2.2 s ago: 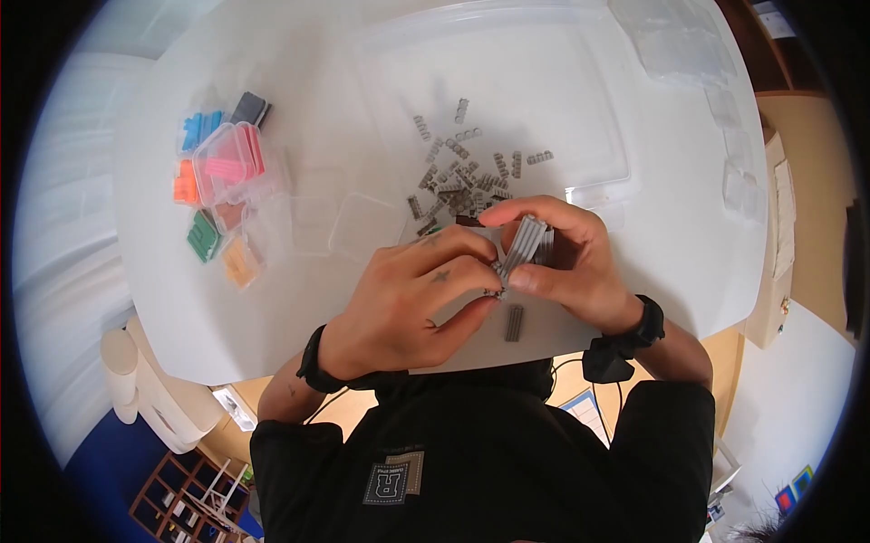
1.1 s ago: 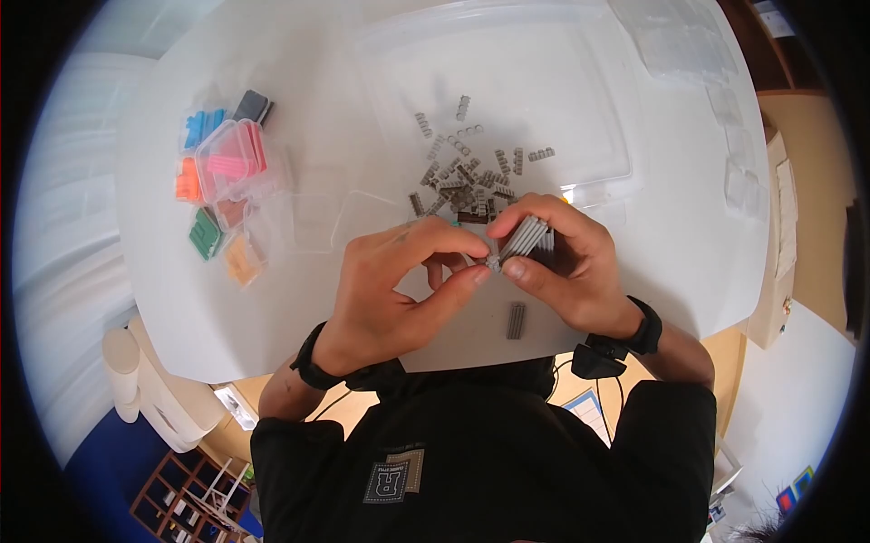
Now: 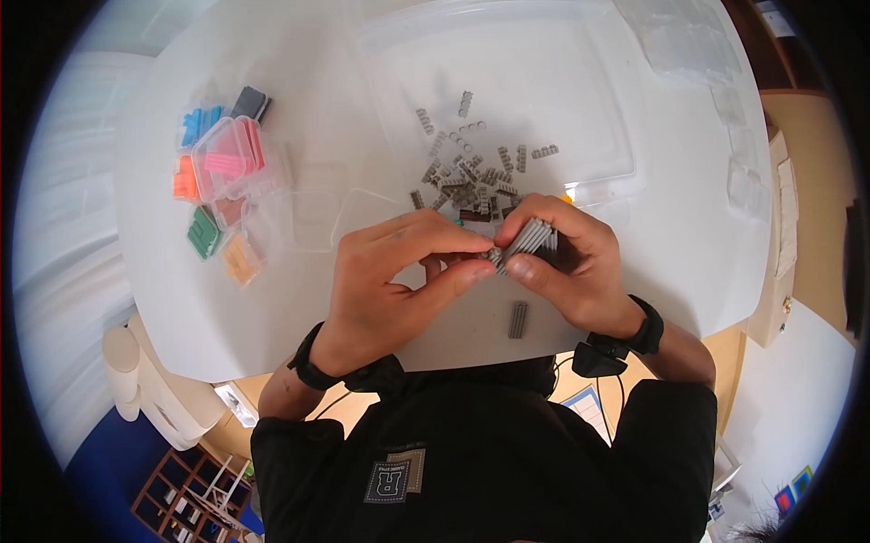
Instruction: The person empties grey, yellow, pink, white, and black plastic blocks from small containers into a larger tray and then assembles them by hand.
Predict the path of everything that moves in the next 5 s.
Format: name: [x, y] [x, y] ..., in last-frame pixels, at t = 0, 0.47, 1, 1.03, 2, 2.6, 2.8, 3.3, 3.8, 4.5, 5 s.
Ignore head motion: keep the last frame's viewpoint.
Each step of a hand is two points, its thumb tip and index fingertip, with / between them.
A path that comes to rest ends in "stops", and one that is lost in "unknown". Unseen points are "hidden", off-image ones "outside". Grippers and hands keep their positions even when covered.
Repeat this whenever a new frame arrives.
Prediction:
long stack of grey blocks: [523, 242] [520, 244] [513, 243] [513, 243] [508, 237] [490, 198] [492, 160] outside [452, 50] [441, 68] [439, 89]
short stack of grey blocks: [551, 240] [546, 246] [543, 240] [543, 240] [552, 228] [561, 226] [571, 195] outside hidden hidden hidden
left hand: [474, 269]/[482, 242] [472, 270]/[477, 250] [477, 280]/[484, 249] [475, 280]/[484, 250] [477, 271]/[484, 233] [480, 225]/[469, 176] [479, 171]/[475, 144] [391, 15]/[396, 66] [432, 96]/[417, 130] [437, 99]/[427, 147] [440, 98]/[452, 140]
right hand: [508, 264]/[504, 236] [506, 266]/[502, 238] [505, 263]/[503, 242] [505, 263]/[503, 242] [528, 230]/[500, 226] [508, 211]/[496, 185] [505, 178]/[481, 146] unknown

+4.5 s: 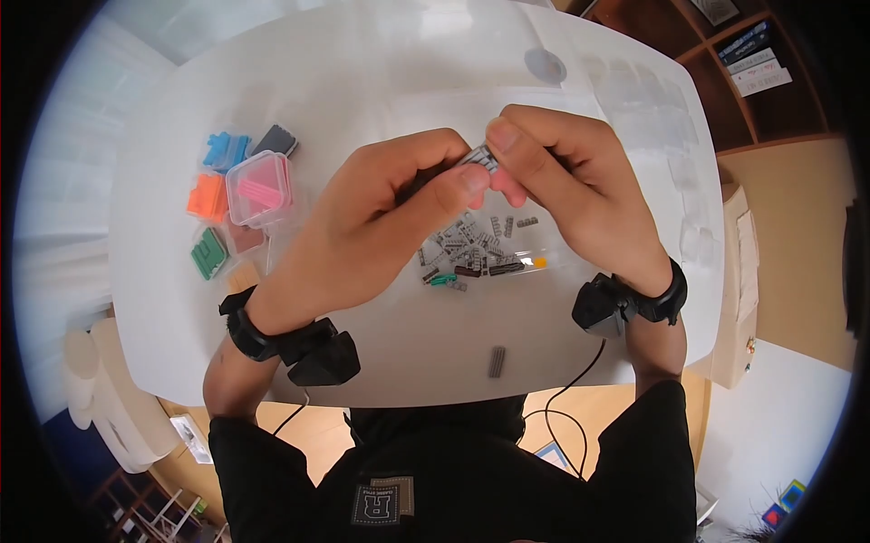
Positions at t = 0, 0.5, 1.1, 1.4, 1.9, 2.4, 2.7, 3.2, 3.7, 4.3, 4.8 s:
long stack of grey blocks: [480, 159] [473, 172] [476, 178] [475, 176] [470, 178] [465, 181] [462, 182] [459, 190] [445, 128] [438, 168] [458, 169]
short stack of grey blocks: hidden hidden hidden hidden [546, 144] hidden hidden hidden [548, 160] [539, 166] [532, 172]
left hand: [476, 181]/[458, 211] [479, 180]/[474, 208] [465, 186]/[473, 207] [469, 184]/[463, 219] [466, 157]/[451, 202] [469, 142]/[436, 203] [470, 146]/[431, 208] [477, 151]/[442, 214] [447, 131]/[427, 185] [425, 147]/[461, 168] [448, 166]/[443, 154]
right hand: [493, 139]/[513, 180] [481, 158]/[515, 197] [475, 153]/[506, 202] [478, 145]/[506, 200] [485, 128]/[515, 172] [463, 172]/[482, 198] [477, 178]/[483, 202] [466, 191]/[476, 199] [482, 158]/[478, 149] unknown

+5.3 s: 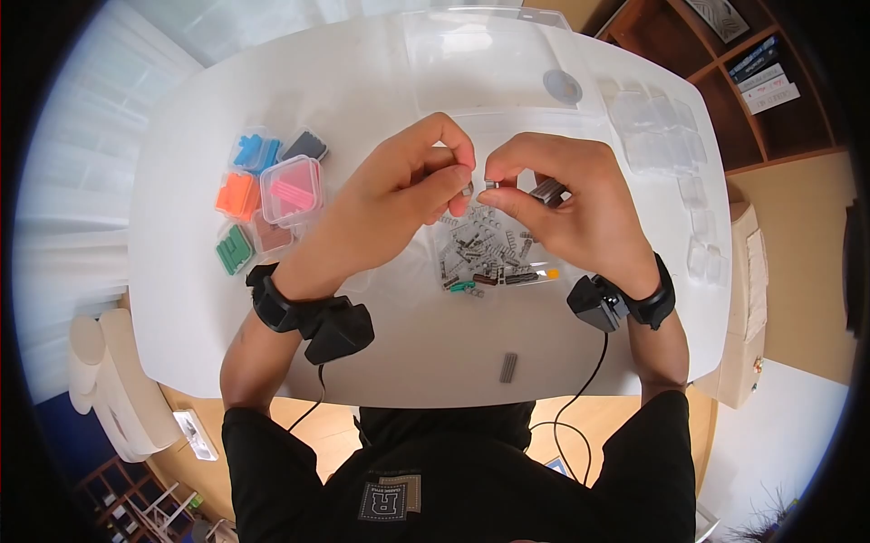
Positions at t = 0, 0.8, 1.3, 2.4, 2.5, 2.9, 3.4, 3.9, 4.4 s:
long stack of grey blocks: [469, 189] [491, 178] [491, 182] [500, 178] [501, 178] [504, 187] stops
short stack of grey blocks: [548, 191] [557, 186] [560, 186] [559, 198] [557, 200] [549, 213] [549, 216] [552, 208] [558, 210]
left hand: [469, 170]/[467, 174] [470, 180]/[477, 177] [472, 173]/[481, 172] [478, 177]/[489, 167] [479, 179]/[490, 168] [483, 187]/[494, 176] [486, 188]/[499, 181] [481, 183]/[492, 175] [482, 183]/[494, 172]
right hand: [496, 192]/[503, 178] [507, 187]/[506, 168] [500, 199]/[519, 179] [510, 190]/[527, 178] [511, 191]/[525, 179] [517, 200]/[530, 192] stops

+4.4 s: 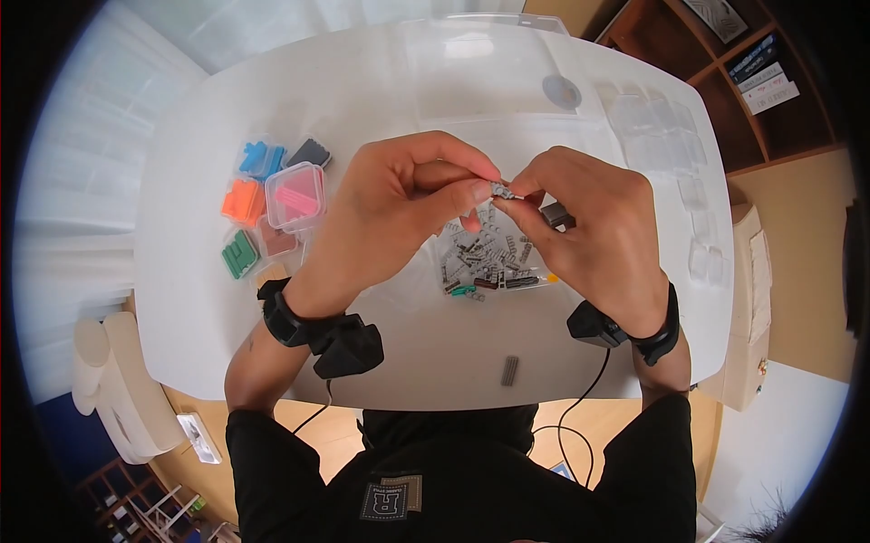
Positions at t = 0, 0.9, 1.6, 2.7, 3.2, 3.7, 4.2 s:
long stack of grey blocks: [502, 190] [501, 197] [507, 216] [516, 203] [526, 214] [517, 199] [522, 209]
short stack of grey blocks: [555, 214] [548, 220] hidden [564, 218] [569, 232] [568, 222] [581, 223]
left hand: [479, 189]/[491, 178] [482, 196]/[496, 185] [491, 210]/[503, 208] [488, 206]/[498, 189] [497, 223]/[512, 207] [490, 207]/[505, 188] [491, 215]/[516, 197]
right hand: [517, 205]/[533, 194] [515, 207]/[531, 200] [521, 225]/[533, 218] [523, 214]/[546, 199] [526, 230]/[533, 201] [525, 218]/[534, 193] [533, 220]/[535, 199]

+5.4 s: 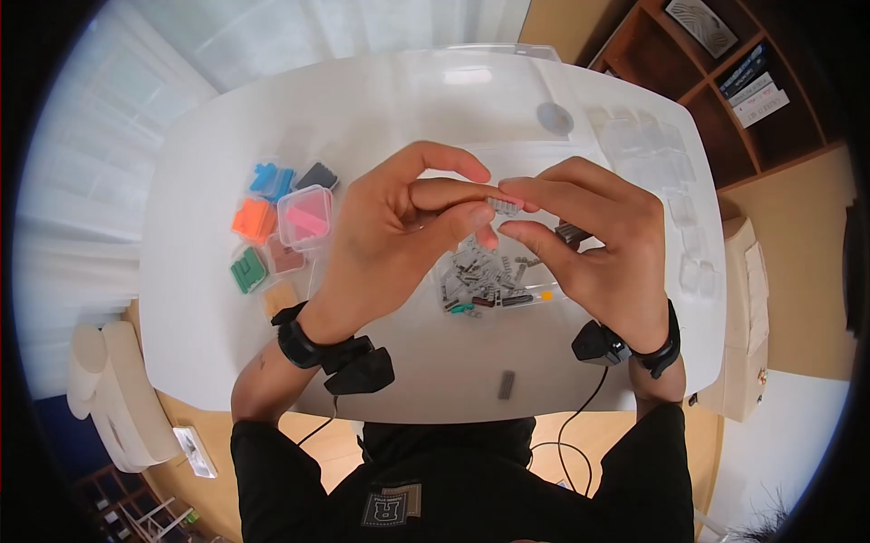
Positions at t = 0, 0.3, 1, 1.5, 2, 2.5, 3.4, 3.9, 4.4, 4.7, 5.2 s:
long stack of grey blocks: [503, 206] [504, 212] [442, 174] [486, 214] [487, 215] [491, 214] [480, 223] [493, 219] [480, 229] [475, 242] [449, 192]
short stack of grey blocks: [572, 232] [571, 233] [563, 221] [559, 231] [565, 228] [571, 220] [553, 230] [565, 216] [551, 231] [547, 243] [547, 211]
left hand: [478, 211]/[484, 183] [482, 216]/[475, 188] [435, 179]/[457, 160] [465, 230]/[476, 131] [474, 229]/[478, 200] [473, 228]/[477, 210] [464, 237]/[469, 213] [475, 233]/[476, 211] [462, 238]/[466, 217] [460, 261]/[462, 247] [439, 203]/[436, 182]
right hand: [517, 231]/[519, 196] [518, 224]/[520, 204] [510, 222]/[510, 199] [507, 228]/[502, 196] [508, 226]/[507, 206] [511, 217]/[507, 204] [501, 230]/[504, 212] [506, 225]/[507, 210] [495, 235]/[501, 223] [490, 255]/[497, 243] [502, 223]/[494, 188]

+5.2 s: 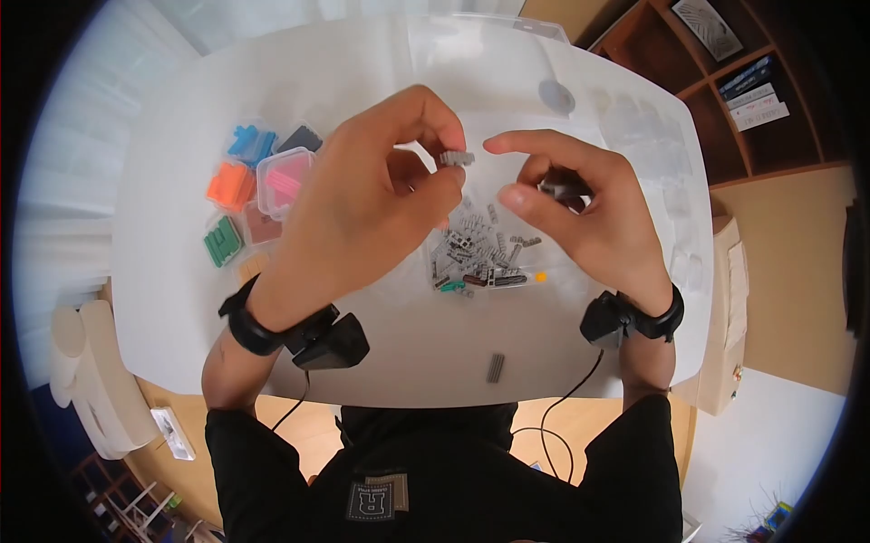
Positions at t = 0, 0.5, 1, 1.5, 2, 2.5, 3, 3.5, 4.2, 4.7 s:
short stack of grey blocks: [561, 189] [531, 205] [473, 294] [474, 293] [466, 296] [468, 282] [451, 259] [451, 259] [455, 292] [468, 301]
left hand: [444, 170]/[444, 146] [482, 225]/[468, 210] [461, 304]/[469, 281] [463, 308]/[467, 289] [467, 308]/[465, 292] [456, 283]/[459, 277] [432, 260]/[435, 239] [430, 271]/[438, 245] [444, 298]/[449, 277] [466, 317]/[466, 299]
right hand: [511, 198]/[504, 159] [525, 237]/[519, 166] [483, 303]/[490, 282] [489, 293]/[484, 284] [480, 296]/[476, 283] [469, 306]/[463, 312] [523, 245]/[521, 223] [524, 263]/[519, 252] [493, 301]/[495, 278] [489, 299]/[487, 311]

